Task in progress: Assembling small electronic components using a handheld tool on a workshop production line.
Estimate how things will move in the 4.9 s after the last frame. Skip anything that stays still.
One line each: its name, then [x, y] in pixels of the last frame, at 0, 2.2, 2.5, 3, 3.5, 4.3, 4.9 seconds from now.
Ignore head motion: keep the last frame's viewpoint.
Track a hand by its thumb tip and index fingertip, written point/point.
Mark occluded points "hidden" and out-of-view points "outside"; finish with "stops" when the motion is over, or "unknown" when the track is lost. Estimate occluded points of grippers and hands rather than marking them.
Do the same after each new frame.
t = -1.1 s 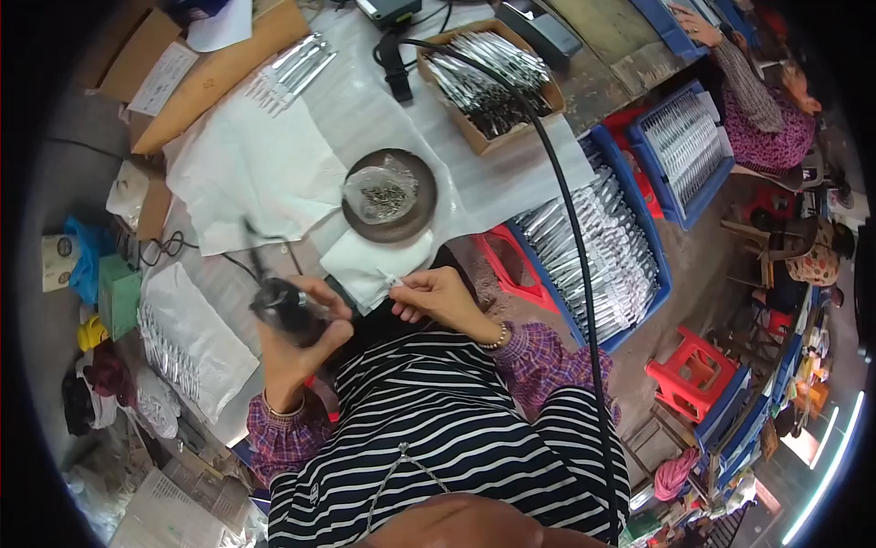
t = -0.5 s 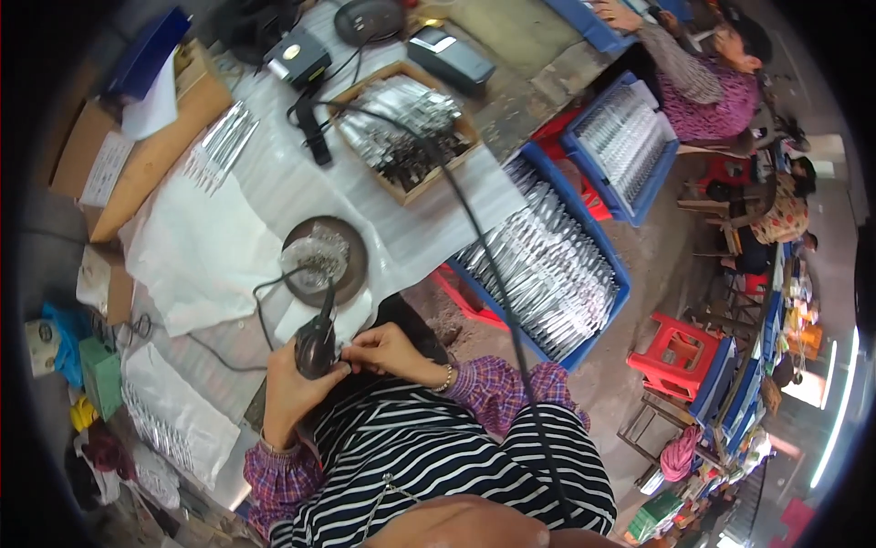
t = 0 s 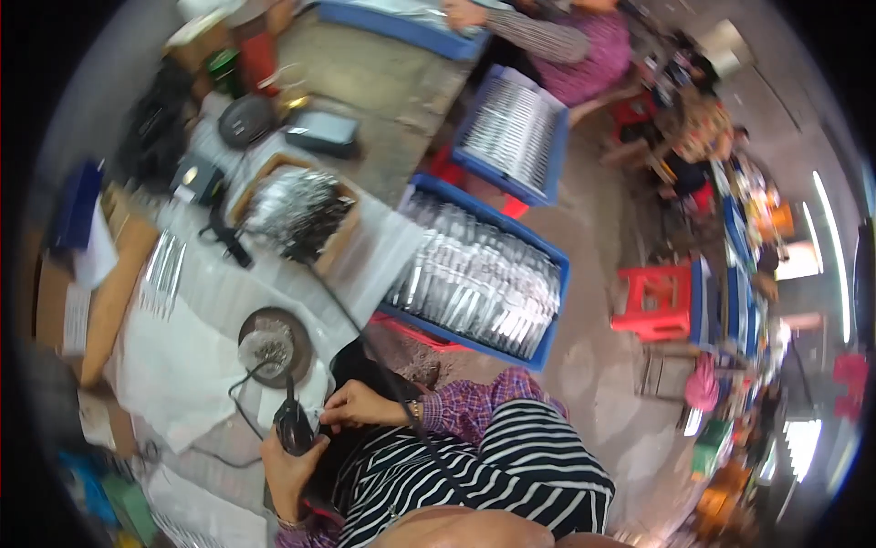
black corded electric screwdriver: [293, 426] [265, 480] [265, 480] [263, 483] [272, 487] [289, 517] [292, 503]
left hand: [320, 444]/[297, 414] [293, 451]/[265, 445] [293, 450]/[265, 444] [293, 451]/[263, 445] [300, 452]/[271, 449] [333, 497]/[286, 485] [340, 488]/[301, 480]

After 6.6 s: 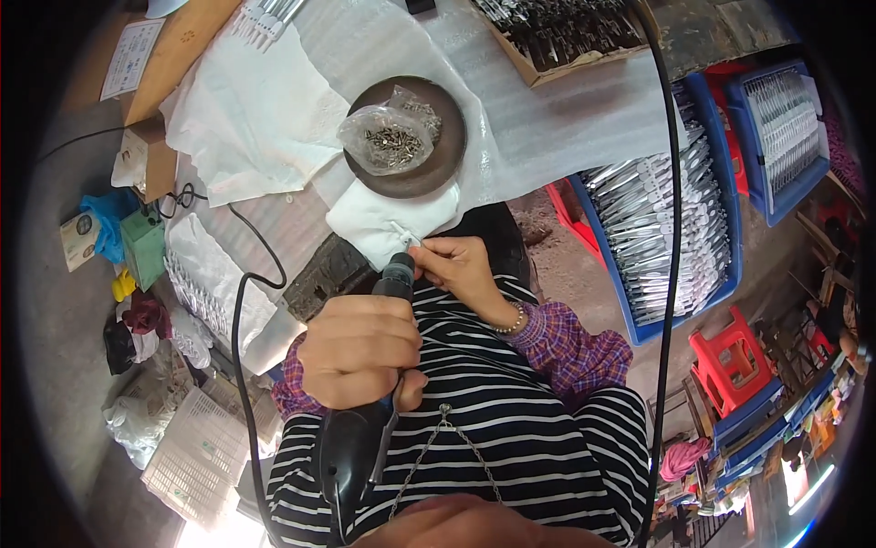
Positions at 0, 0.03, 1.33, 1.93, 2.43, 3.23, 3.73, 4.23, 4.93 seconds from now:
black corded electric screwdriver: [364, 397] [366, 394] [277, 394] [245, 395] [251, 380] [267, 379] [301, 383] [295, 383] [296, 372]
silver metal handle with white tip: [404, 233] [406, 233] [408, 230] [215, 117] outside outside stops
left hand: [425, 366]/[387, 371] [426, 365]/[389, 369] [341, 374]/[289, 363] [276, 386]/[250, 363] [281, 370]/[256, 355] [297, 366]/[275, 353] [322, 383]/[299, 371] [305, 387]/[294, 377] [303, 376]/[294, 365]
right hand: [411, 251]/[414, 271] [412, 251]/[414, 271] [417, 247]/[422, 264] [228, 105]/[223, 96] outside [180, 331]/[168, 354] [255, 519]/[246, 512] [192, 318]/[190, 324] [238, 299]/[231, 299]

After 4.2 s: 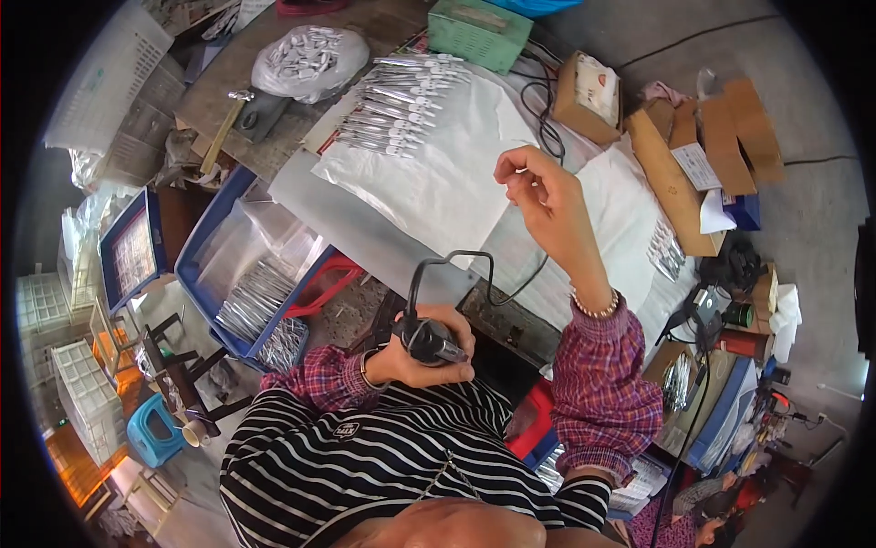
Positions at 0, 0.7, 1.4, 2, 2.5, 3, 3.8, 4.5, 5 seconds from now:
black corded electric screwdriver: [431, 341] [411, 320] [405, 306] [406, 300] [406, 300] [393, 293] [530, 344] [574, 338] [577, 335]
silver metal handle with white tip: [418, 58] [418, 58] [424, 58] [411, 68] [412, 66] [484, 79] [575, 387] [553, 399] [548, 397]
left hand: [471, 372]/[464, 349] [446, 349]/[438, 326] [439, 331]/[431, 311] [439, 326]/[431, 308] [442, 325]/[433, 308] [434, 329]/[428, 306] [543, 357]/[561, 345] [562, 366]/[577, 352] [561, 368]/[577, 351]
right hand: [512, 184]/[499, 174] [406, 172]/[403, 158] [449, 63]/[453, 57] [438, 71]/[440, 70] [442, 70]/[440, 67] [490, 87]/[497, 78] [566, 390]/[561, 377] [548, 404]/[544, 389] [542, 401]/[539, 387]

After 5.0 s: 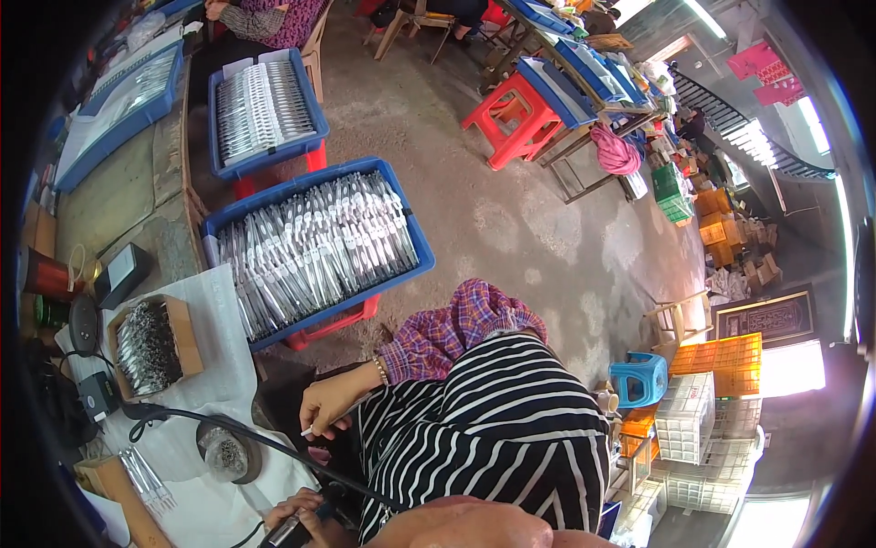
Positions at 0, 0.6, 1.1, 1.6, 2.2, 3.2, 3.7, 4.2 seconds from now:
silver metal handle with white tip: [308, 430] [311, 430] [310, 428] [313, 427] [316, 430] [320, 433] [324, 440] [332, 446]
left hand: [306, 500]/[272, 478] [307, 498]/[269, 476] [307, 494]/[267, 472] [309, 492]/[268, 471] [311, 492]/[267, 472] [314, 491]/[264, 473] [319, 498]/[261, 484] [328, 497]/[270, 487]
right hand: [318, 435]/[313, 440] [321, 434]/[316, 439] [321, 432]/[316, 437] [322, 431]/[319, 436] [325, 433]/[323, 438] [328, 436]/[326, 441] [334, 442]/[332, 447] [344, 447]/[341, 452]

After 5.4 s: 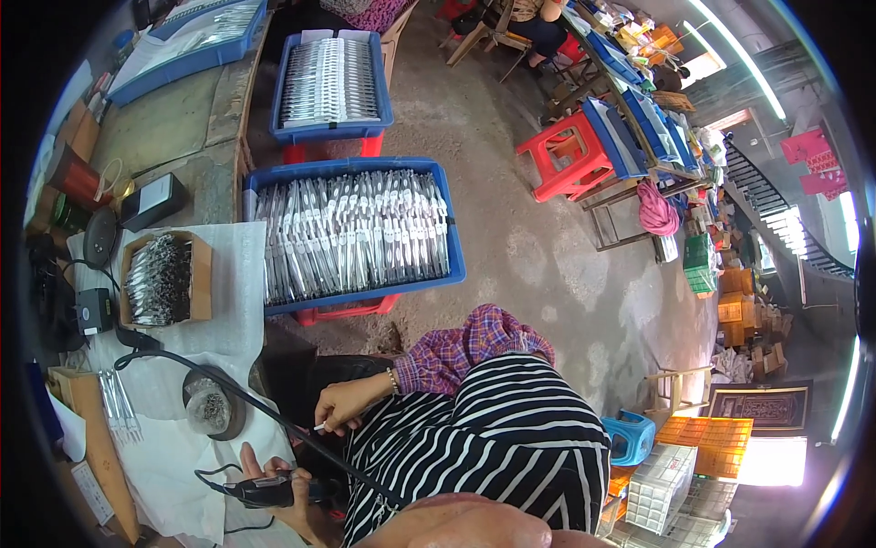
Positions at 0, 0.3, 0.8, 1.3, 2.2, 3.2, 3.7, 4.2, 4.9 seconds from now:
black corded electric screwdriver: [270, 492] [286, 491] [316, 461] [295, 483] [259, 533] [237, 538] stops
silver metal handle with white tip: [320, 427] [322, 428] [334, 393] [337, 395] [337, 409] [334, 415] stops
left hand: [298, 473]/[237, 456] [319, 474]/[279, 454] [336, 435]/[313, 433] [312, 461]/[280, 458] [229, 545]/[243, 531] [237, 519]/[219, 519] [228, 510]/[213, 520] stops
right hand: [330, 430]/[326, 434] [331, 432]/[326, 435] [343, 398]/[340, 401] [345, 401]/[341, 404] [343, 413]/[341, 415] [341, 418]/[338, 421] unknown

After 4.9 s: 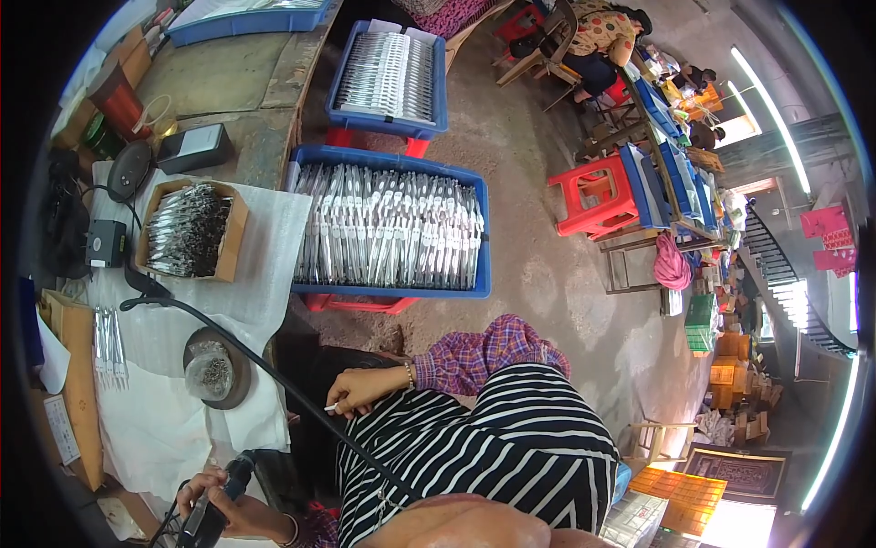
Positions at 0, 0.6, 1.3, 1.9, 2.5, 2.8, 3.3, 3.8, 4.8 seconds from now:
silver metal handle with white tip: [331, 407] [329, 411] [327, 416] [329, 413] [329, 411] [329, 411] [328, 410] [328, 412] [341, 260]

